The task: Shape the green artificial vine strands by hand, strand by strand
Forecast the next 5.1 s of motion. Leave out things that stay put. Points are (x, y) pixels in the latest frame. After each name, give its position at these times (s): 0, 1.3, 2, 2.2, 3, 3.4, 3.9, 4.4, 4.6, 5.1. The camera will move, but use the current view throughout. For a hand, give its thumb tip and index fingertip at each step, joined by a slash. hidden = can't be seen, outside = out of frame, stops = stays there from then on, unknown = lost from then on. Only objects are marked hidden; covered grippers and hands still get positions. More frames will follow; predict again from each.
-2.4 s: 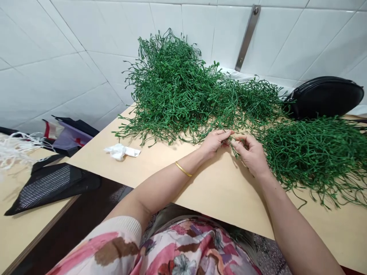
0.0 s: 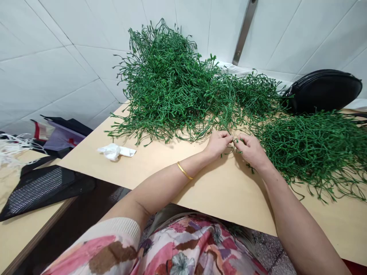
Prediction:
small bunch of green vine strands: (232, 145) (230, 141) (237, 143) (236, 144) (229, 146) (230, 147) (225, 141) (225, 140) (225, 140) (228, 139)
left hand: (235, 136)/(229, 143) (231, 129)/(229, 138) (237, 146)/(235, 149) (235, 139)/(235, 145) (236, 133)/(231, 141) (235, 134)/(230, 143) (231, 127)/(231, 132) (230, 127)/(231, 130) (231, 129)/(232, 131) (233, 134)/(235, 131)
right hand: (234, 140)/(241, 148) (229, 141)/(233, 133) (239, 135)/(240, 138) (238, 134)/(238, 140) (231, 142)/(231, 147) (227, 144)/(236, 150) (292, 123)/(285, 124) (236, 144)/(230, 147) (231, 141)/(222, 139) (229, 141)/(227, 136)

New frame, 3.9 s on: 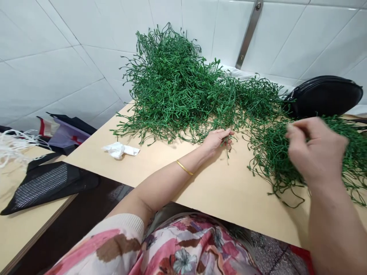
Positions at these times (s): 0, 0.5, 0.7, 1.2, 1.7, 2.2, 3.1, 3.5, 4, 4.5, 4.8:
low pile of green vine strands: (298, 157) (298, 157) (298, 157) (298, 157) (298, 157) (298, 157) (321, 150) (322, 152) (325, 150) stops
left hand: (233, 129)/(233, 134) (232, 129)/(233, 132) (233, 131)/(234, 133) (235, 136)/(237, 133) (230, 142)/(236, 133) (229, 138)/(229, 133) (228, 138)/(228, 134) (229, 139)/(227, 134) (229, 141)/(229, 134) (231, 139)/(227, 134) (231, 139)/(227, 134)
right hand: (293, 127)/(287, 128) (238, 146)/(232, 148) (233, 143)/(224, 140) (231, 143)/(229, 138) (231, 143)/(230, 140) (243, 182)/(237, 174) (255, 162)/(251, 151) (258, 151)/(256, 142) (260, 154)/(265, 141) (270, 147)/(279, 139) (284, 140)/(296, 129)

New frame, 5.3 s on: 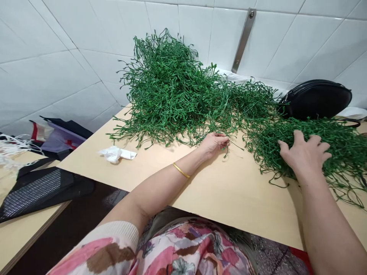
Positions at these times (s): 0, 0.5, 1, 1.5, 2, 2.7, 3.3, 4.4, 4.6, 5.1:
left hand: (229, 139)/(224, 136) (234, 141)/(233, 140) (239, 146)/(234, 143) (236, 137)/(237, 141) (234, 135)/(233, 142) (239, 136)/(229, 149) (231, 133)/(230, 143) (235, 135)/(234, 143) (236, 136)/(233, 146) (230, 133)/(231, 141)
right hand: (280, 142)/(294, 135) (231, 146)/(230, 136) (237, 146)/(235, 150) (231, 146)/(230, 149) (231, 149)/(233, 157) (231, 143)/(232, 150) (222, 160)/(226, 169) (229, 146)/(225, 146) (233, 146)/(228, 147) (221, 165)/(221, 175)

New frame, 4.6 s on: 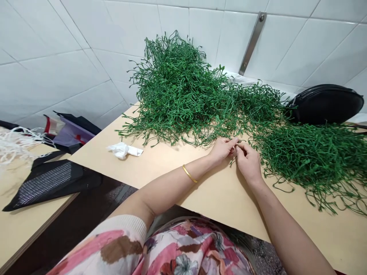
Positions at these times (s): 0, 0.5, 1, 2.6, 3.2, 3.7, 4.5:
left hand: (241, 137)/(237, 147) (235, 134)/(235, 142) (246, 151)/(241, 157) (217, 135)/(219, 137) (248, 142)/(242, 148) (233, 141)/(229, 141) (239, 149)/(238, 149)
right hand: (237, 148)/(232, 148) (225, 166)/(225, 175) (267, 140)/(264, 140) (251, 143)/(251, 146) (242, 153)/(240, 153) (255, 142)/(251, 141) (251, 144)/(249, 146)

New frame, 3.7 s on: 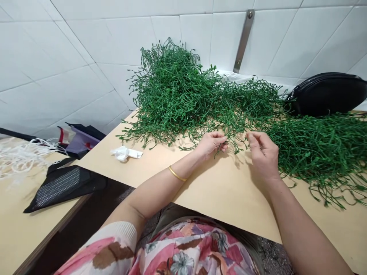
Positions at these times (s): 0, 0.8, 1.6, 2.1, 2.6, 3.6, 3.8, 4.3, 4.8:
tangled sprig of green vine strands: (233, 144) (245, 149) (235, 150) (228, 147) (233, 146) (233, 146) (235, 139) (236, 143) (234, 153)
left hand: (228, 139)/(224, 138) (234, 145)/(234, 146) (230, 151)/(228, 147) (227, 145)/(224, 142) (227, 140)/(230, 135) (231, 146)/(233, 149) (229, 141)/(230, 133) (230, 144)/(232, 141) (231, 151)/(230, 152)
right hand: (249, 138)/(245, 137) (247, 140)/(245, 142) (243, 147)/(237, 141) (232, 151)/(229, 146) (238, 145)/(233, 144) (237, 148)/(235, 152) (246, 138)/(247, 141) (242, 140)/(244, 144) (234, 156)/(244, 164)

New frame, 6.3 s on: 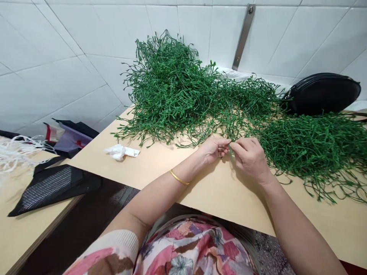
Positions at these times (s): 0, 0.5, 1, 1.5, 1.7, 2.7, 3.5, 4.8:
tangled sprig of green vine strands: (230, 150) (229, 147) (225, 150) (222, 150) (222, 147) (237, 144) (237, 147) (231, 150)
left hand: (233, 140)/(227, 143) (233, 140)/(228, 139) (233, 142)/(224, 145) (227, 138)/(222, 140) (227, 140)/(222, 140) (232, 144)/(232, 133) (235, 139)/(229, 145) (232, 144)/(232, 145)
right hand: (234, 150)/(230, 151) (233, 147)/(233, 150) (231, 150)/(230, 152) (230, 156)/(227, 157) (302, 121)/(304, 121) (245, 141)/(243, 139) (248, 142)/(248, 141) (237, 145)/(235, 147)

